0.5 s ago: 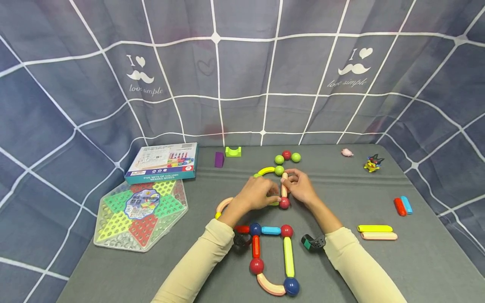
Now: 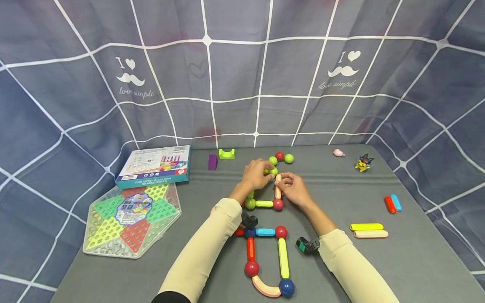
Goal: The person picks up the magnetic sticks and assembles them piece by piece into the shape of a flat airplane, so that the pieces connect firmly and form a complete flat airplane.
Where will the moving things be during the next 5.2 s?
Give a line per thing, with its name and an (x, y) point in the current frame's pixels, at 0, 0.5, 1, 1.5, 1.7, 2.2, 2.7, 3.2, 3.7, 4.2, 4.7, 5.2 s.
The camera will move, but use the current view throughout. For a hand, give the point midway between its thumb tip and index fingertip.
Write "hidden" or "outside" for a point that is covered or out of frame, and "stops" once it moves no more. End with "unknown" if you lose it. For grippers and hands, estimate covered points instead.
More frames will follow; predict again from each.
long yellow magnetic stick: (367, 226) (367, 226) (367, 226) (367, 226) (367, 226) (367, 226) (367, 226) (368, 227) (333, 210) (298, 207) stops
short red magnetic stick: (306, 195) (306, 195) (306, 195) (306, 195) (306, 195) (310, 194) (315, 194) stops
left hand: (273, 172) (272, 173) (266, 172) (257, 173) (258, 173) (269, 200) (270, 205) (271, 204) (273, 205) (273, 205) (273, 206) (280, 218)
right hand: (276, 180) (274, 182) (275, 182) (273, 176) (273, 176) (292, 186) (316, 196) (364, 229) (329, 212) (295, 209) (295, 209) (320, 215)

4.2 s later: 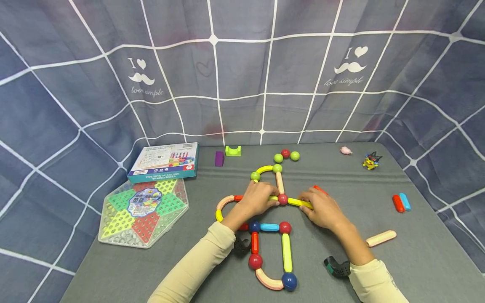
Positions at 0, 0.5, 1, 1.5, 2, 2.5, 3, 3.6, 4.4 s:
long peach magnetic stick: (381, 238) (381, 238) (381, 238) (382, 241) (318, 222) (303, 222) stops
left hand: (277, 202) (278, 202) (283, 214) (285, 230) (285, 230) (286, 231) (285, 216) (283, 201) (284, 201)
right hand: (299, 205) (299, 205) (324, 212) (384, 244) (318, 226) (303, 225) (311, 223) (315, 215) (309, 185)

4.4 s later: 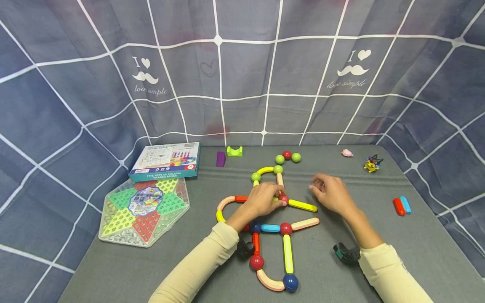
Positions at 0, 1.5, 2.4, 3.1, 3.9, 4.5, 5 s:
green magnetic ball: (296, 157) (326, 201) (326, 208) (325, 210) (320, 212) (319, 214) (316, 214)
left hand: (285, 202) (291, 205) (297, 207) (295, 230) (291, 229) (288, 228) (287, 220)
right hand: (310, 186) (320, 203) (321, 211) (322, 214) (317, 215) (316, 218) (313, 217)

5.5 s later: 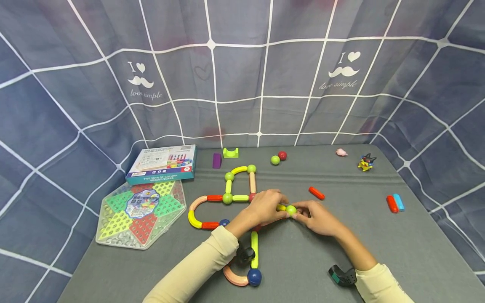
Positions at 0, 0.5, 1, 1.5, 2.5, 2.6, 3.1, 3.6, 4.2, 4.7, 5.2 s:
short red magnetic stick: (317, 193) (315, 192) (301, 195) (295, 201) stops
short red magnetic stick: (392, 204) (392, 204) (392, 204) (392, 204) (391, 200) (388, 201) (312, 215) (298, 219) stops
green magnetic ball: (275, 160) (275, 160) (275, 160) (275, 160) (275, 160) (275, 160) (275, 160) (275, 160) (275, 160) (274, 159) (292, 180)
right hand: (290, 214) (317, 192) (299, 193) (297, 198) (395, 203) (389, 204) (311, 219) (295, 223) (285, 171) (273, 164) (290, 181)

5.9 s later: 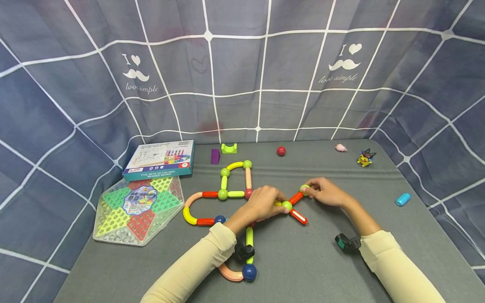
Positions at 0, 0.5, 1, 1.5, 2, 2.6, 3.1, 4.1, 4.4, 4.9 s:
short blue magnetic stick: (402, 199) (402, 199) (378, 198) (356, 197) (313, 205) (311, 207) stops
red magnetic ball: (281, 151) (281, 151) (281, 151) (281, 151) (281, 151) (281, 151) (281, 151) (282, 150) (286, 151) (295, 150)

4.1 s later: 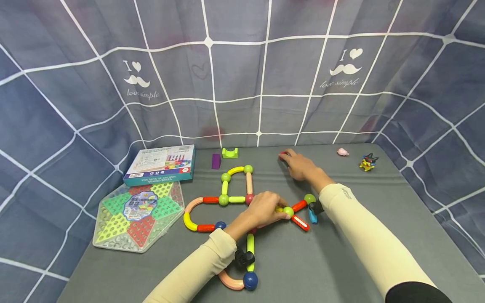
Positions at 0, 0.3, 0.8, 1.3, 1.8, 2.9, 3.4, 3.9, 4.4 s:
magnetic stick airplane assembly: (234, 217) (234, 217) (234, 217) (233, 216) (234, 217) (234, 216) (235, 216) (254, 215) (273, 214)
long peach magnetic stick: (249, 183) (249, 183) (249, 183) (249, 183) (249, 183) (249, 183) (249, 183) (265, 182) (282, 181)
long yellow magnetic stick: (280, 210) (280, 210) (279, 209) (279, 209) (260, 202) (260, 202) (260, 202) (287, 204) (305, 202)
long peach magnetic stick: hidden hidden hidden hidden hidden hidden hidden (289, 217) (307, 216)
green magnetic ball: (288, 212) (288, 213) (288, 213) (287, 212) (288, 213) hidden hidden (306, 209) (325, 208)
short red magnetic stick: (299, 205) (299, 205) (299, 205) (299, 205) (299, 205) (299, 205) (302, 204) (317, 203) (336, 202)
short red magnetic stick: (300, 223) (300, 223) (300, 223) (300, 223) (300, 223) (302, 222) (303, 220) (321, 217) (341, 216)
green magnetic ball: (309, 199) (309, 199) (309, 199) (309, 199) (309, 199) (309, 199) (309, 199) (327, 196) (345, 195)
short blue magnetic stick: (312, 215) (312, 215) (312, 215) (312, 215) hidden (312, 213) (314, 213) (331, 208) (350, 207)
red magnetic ball: (283, 155) (287, 155) (296, 154) (301, 166) (313, 211) (316, 230) (317, 228) (336, 224) (356, 224)
left hand: (289, 214) (289, 214) (289, 214) (289, 214) (294, 217) (299, 223) (300, 221) (253, 200) (229, 199)
right hand: (283, 162) (285, 162) (294, 162) (297, 168) (308, 216) (313, 219) (315, 219) (333, 214) (352, 213)

